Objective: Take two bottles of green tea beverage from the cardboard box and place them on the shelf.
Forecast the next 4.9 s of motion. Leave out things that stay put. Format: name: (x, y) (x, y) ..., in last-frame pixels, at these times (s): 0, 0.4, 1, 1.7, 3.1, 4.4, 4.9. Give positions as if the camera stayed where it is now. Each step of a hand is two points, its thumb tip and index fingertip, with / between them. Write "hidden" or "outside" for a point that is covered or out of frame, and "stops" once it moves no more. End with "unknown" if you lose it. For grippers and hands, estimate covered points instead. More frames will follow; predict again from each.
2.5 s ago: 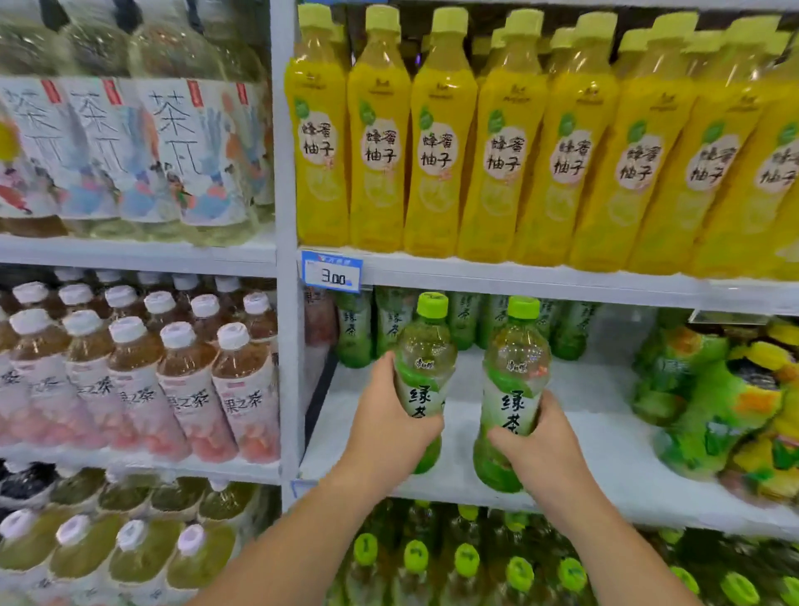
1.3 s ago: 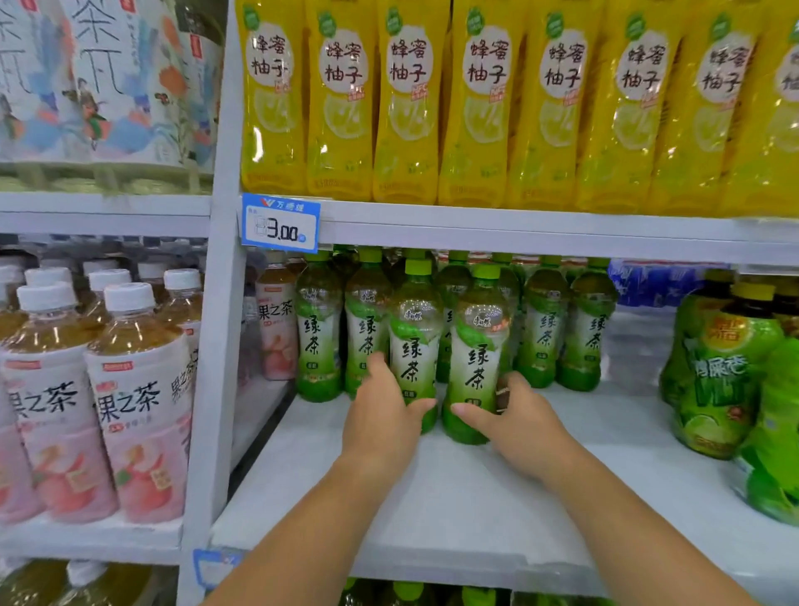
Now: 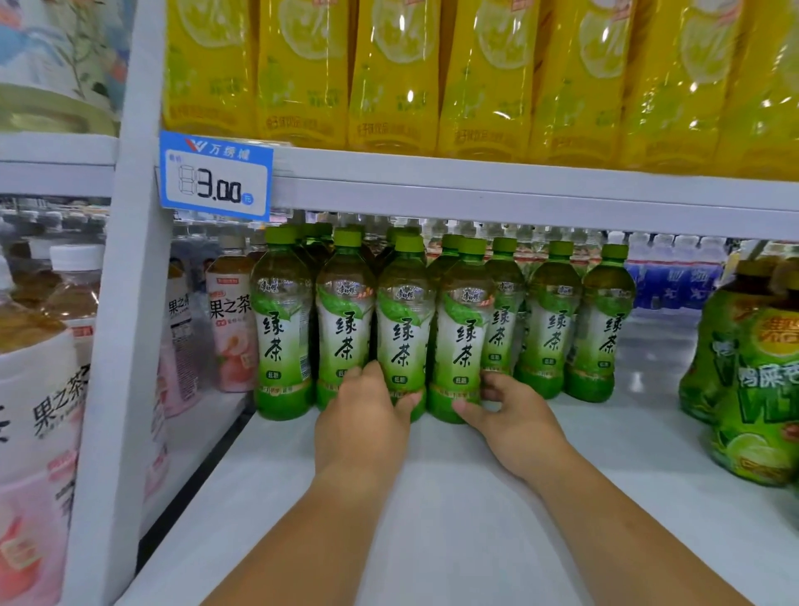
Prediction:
left hand: (418, 384)/(388, 384) (416, 386)/(387, 382) (409, 415)/(395, 395) (402, 497)/(391, 486) unknown
right hand: (454, 400)/(465, 376) (456, 403)/(467, 377) (461, 414)/(474, 395) (562, 514)/(542, 494) unknown

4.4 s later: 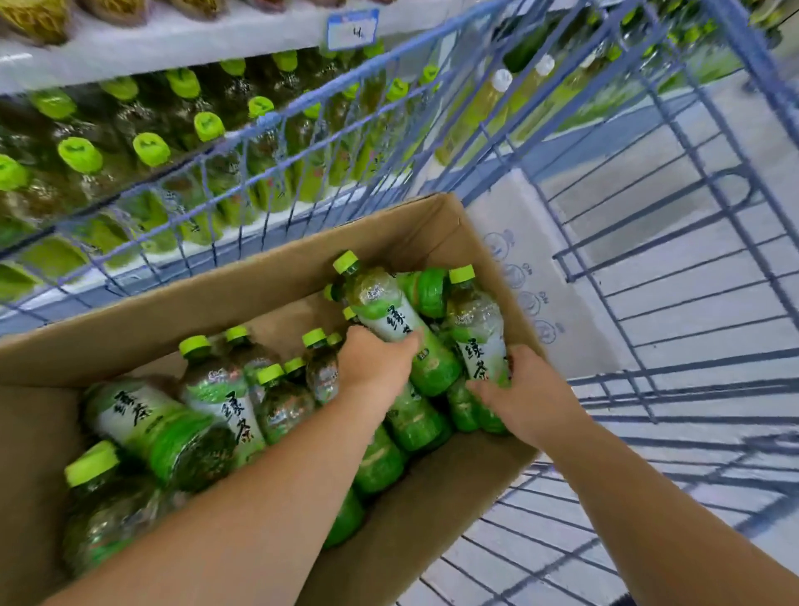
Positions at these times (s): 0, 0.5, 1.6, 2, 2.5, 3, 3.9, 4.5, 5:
green tea bottle: (397, 325) (401, 323) (47, 531) hidden hidden hidden hidden hidden outside
green tea bottle: (479, 347) (483, 346) (409, 546) hidden hidden hidden hidden outside outside
left hand: (415, 325)/(385, 336) (418, 317)/(387, 328) (176, 491)/(169, 411) unknown
right hand: (468, 382)/(498, 366) (469, 372)/(499, 366) (401, 509)/(401, 485) unknown

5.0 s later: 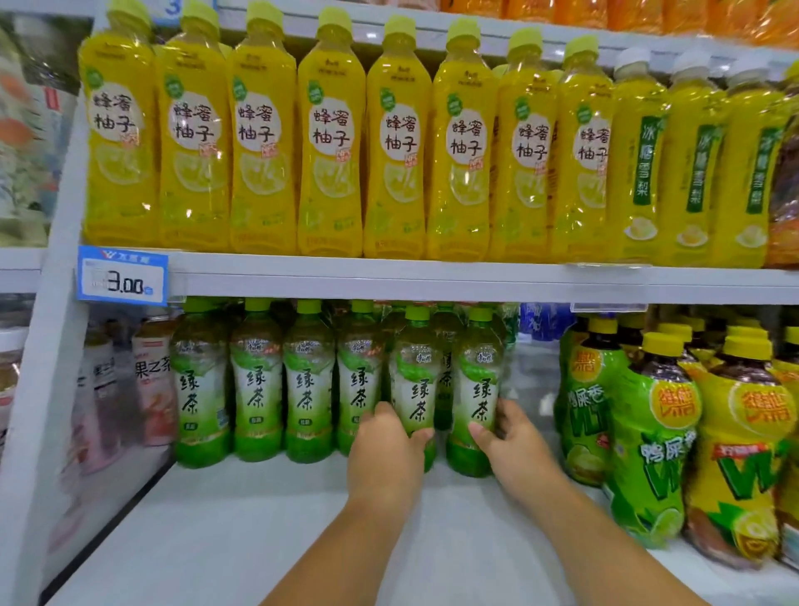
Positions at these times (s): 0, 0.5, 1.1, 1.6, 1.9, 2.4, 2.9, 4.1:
green tea bottle: (476, 391) (457, 380) stops
left hand: (428, 424)/(398, 416) (419, 411)/(394, 410) (418, 407)/(399, 407) (413, 414)/(400, 413) (414, 416)/(402, 415) (416, 433)/(406, 423) (439, 475)/(416, 479) unknown
right hand: (467, 426)/(475, 403) (451, 408)/(459, 391) (448, 409)/(454, 398) (449, 420)/(452, 401) (447, 420)/(454, 401) (457, 427)/(465, 425) (490, 481)/(491, 477) unknown

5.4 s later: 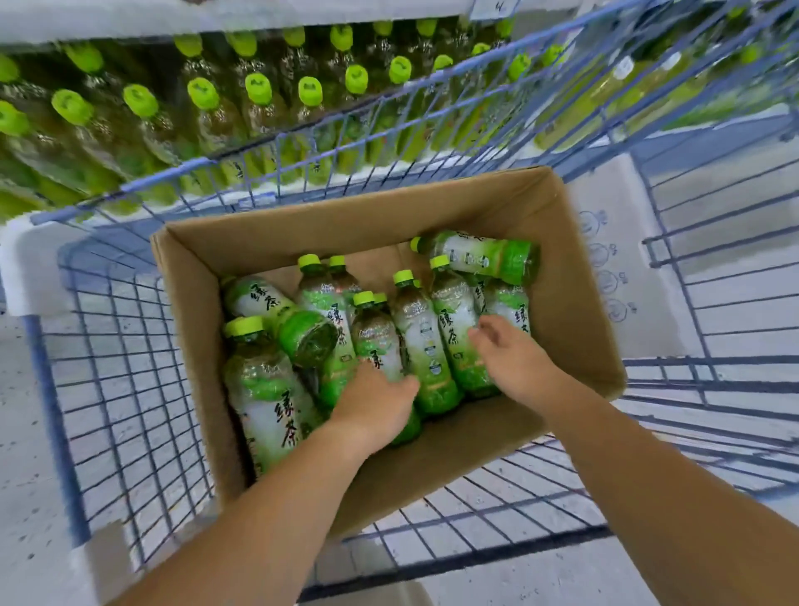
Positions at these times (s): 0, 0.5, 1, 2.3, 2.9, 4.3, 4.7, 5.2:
green tea bottle: (381, 356) (381, 353) (399, 361) (423, 370) hidden hidden outside outside
green tea bottle: (459, 325) (460, 325) (484, 335) (571, 385) outside outside outside outside
left hand: (411, 373)/(395, 377) (419, 408)/(385, 380) (422, 365)/(399, 380) (493, 380)/(437, 355) unknown
right hand: (469, 324)/(476, 315) (444, 342)/(474, 318) (472, 356)/(491, 327) (543, 406)/(541, 373) outside/(66, 556) outside outside outside

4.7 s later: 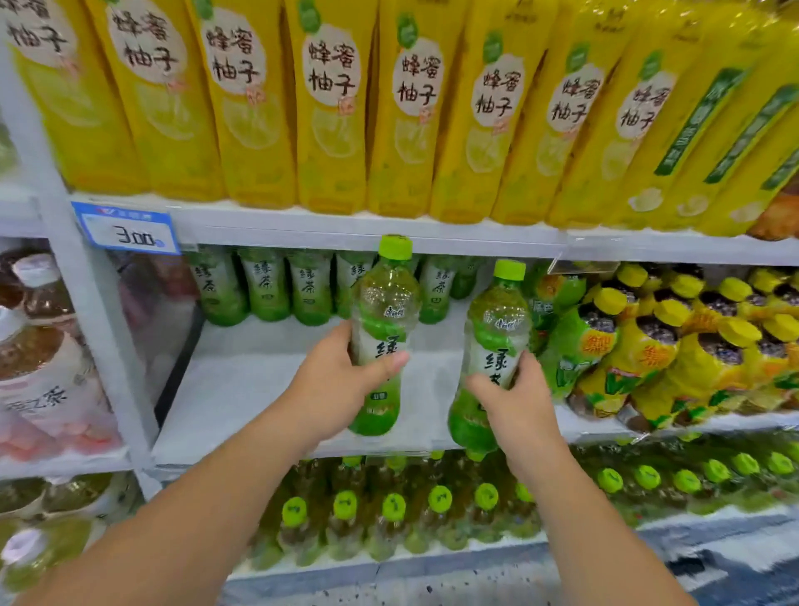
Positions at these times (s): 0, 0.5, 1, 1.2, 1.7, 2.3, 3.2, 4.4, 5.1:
green tea bottle: (382, 337) (380, 344) (383, 348) (384, 336) (387, 324) (385, 325) (252, 322) (206, 285) (195, 303)
green tea bottle: (492, 356) (480, 345) (482, 328) (485, 304) (482, 274) (478, 276) (477, 285) stops
left hand: (402, 349)/(390, 332) (402, 353)/(392, 334) (400, 367)/(387, 337) (398, 362)/(388, 334) (395, 356)/(384, 322) (394, 358)/(384, 337) (260, 359)/(256, 334) (217, 339)/(187, 304) (216, 354)/(219, 347)
right hand: (465, 375)/(484, 350) (456, 351)/(483, 331) (461, 351)/(479, 334) (466, 327)/(484, 312) (466, 298)/(479, 285) (468, 300)/(480, 282) (251, 342)/(257, 316) (213, 333)/(234, 303) (247, 343)/(253, 335)

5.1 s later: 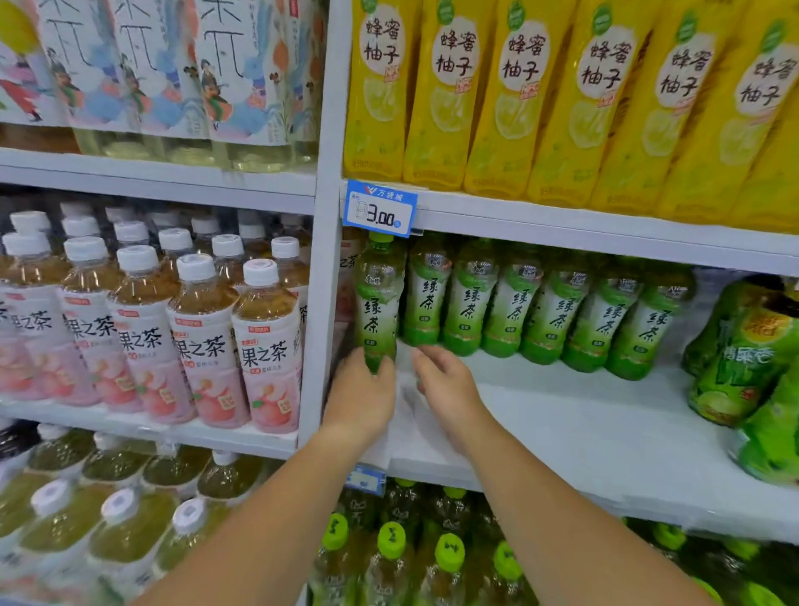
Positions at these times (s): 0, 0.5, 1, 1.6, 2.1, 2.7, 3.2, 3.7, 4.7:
green tea bottle: (378, 304) (404, 260) (404, 260) hidden hidden hidden hidden hidden hidden
left hand: (386, 357)/(383, 354) (453, 375)/(429, 393) unknown
right hand: (413, 353)/(412, 350) (535, 400)/(517, 412) unknown

